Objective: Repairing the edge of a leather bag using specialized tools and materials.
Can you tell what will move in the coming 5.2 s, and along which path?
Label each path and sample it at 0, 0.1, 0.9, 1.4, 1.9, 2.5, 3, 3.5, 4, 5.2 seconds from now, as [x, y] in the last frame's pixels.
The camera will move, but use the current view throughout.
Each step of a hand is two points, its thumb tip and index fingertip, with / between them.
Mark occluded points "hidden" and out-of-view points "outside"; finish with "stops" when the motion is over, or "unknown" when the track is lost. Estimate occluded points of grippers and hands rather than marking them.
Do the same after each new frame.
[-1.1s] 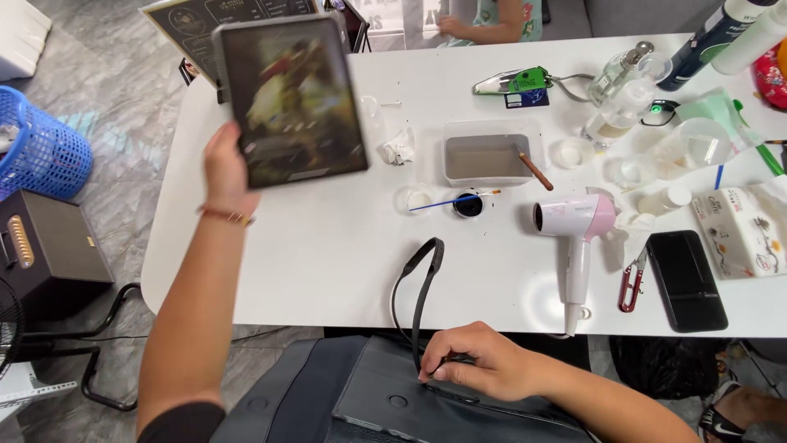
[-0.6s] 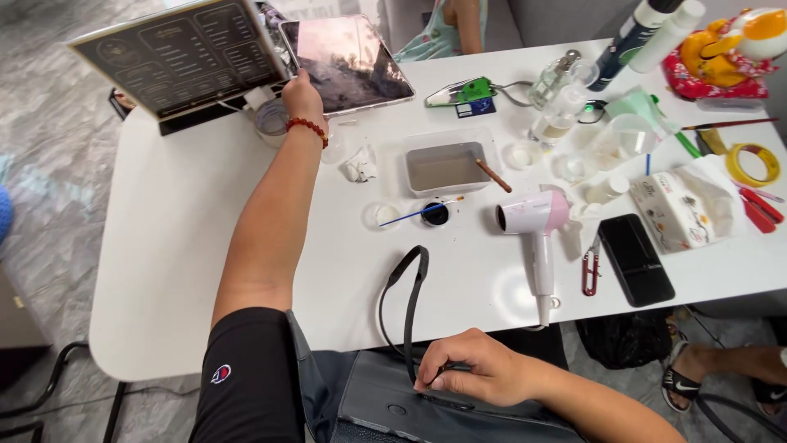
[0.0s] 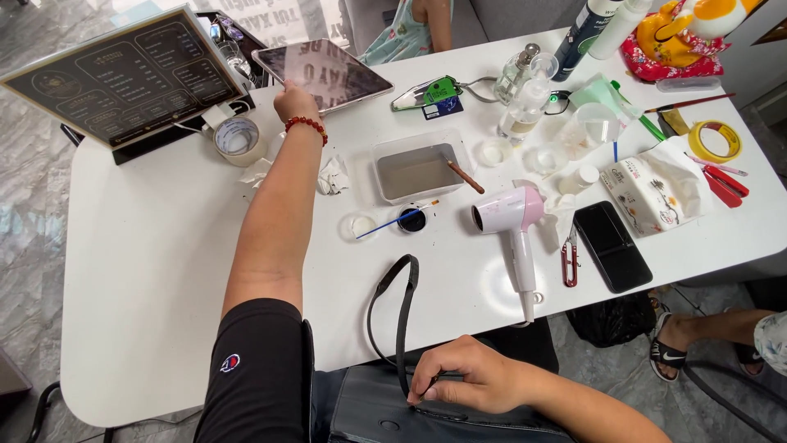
tablet: [322, 76] [320, 78] [242, 127] [138, 253] [186, 260] [185, 273] [185, 273] [185, 273] [200, 248] [359, 15]
dark leather bag with strap: [412, 412] [415, 411] [426, 421] [426, 425] [447, 419] [447, 433] outside [428, 426] [428, 426] [471, 372]
small dark sandpaper square: hidden hidden hidden hidden hidden hidden [437, 382] [436, 259] [419, 220] [419, 220]
left hand: [284, 81]/[303, 89] [278, 84]/[295, 91] [185, 153]/[210, 140] [87, 292]/[111, 274] [142, 286]/[151, 291] [299, 402]/[308, 352] outside outside/[326, 419] [221, 286]/[156, 284] outside/[314, 22]
right hand: [428, 396]/[424, 396] [430, 396]/[428, 396] [453, 394]/[445, 394] [449, 360]/[435, 359] [428, 381]/[416, 379] [434, 391]/[419, 389] [424, 384]/[411, 380] [434, 263]/[434, 249] [421, 292]/[422, 275] [412, 342]/[409, 336]

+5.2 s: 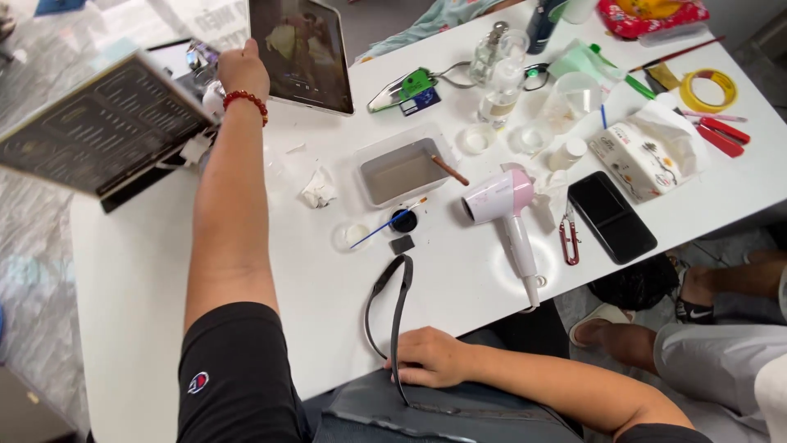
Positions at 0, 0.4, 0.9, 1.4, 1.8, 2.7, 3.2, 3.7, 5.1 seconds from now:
tablet: [301, 52] [342, 35] [326, 59] [366, 75] [372, 83] hidden hidden hidden hidden
dark leather bag with strap: [443, 416] [457, 407] [454, 398] [453, 386] [448, 403] outside outside outside outside
green and silver tool: [403, 89] [403, 89] [401, 95] [411, 108] stops
left hand: [252, 35]/[259, 68] [294, 44]/[307, 56] [275, 57]/[275, 71] [320, 77]/[320, 80] [335, 91]/[323, 78] outside outside outside outside
right hand: [398, 377]/[395, 371] [397, 387]/[392, 374] [397, 388]/[403, 378] [402, 379]/[419, 374] [406, 381]/[403, 375] [415, 397]/[408, 383] [421, 364]/[424, 354] outside [426, 353]/[420, 346]

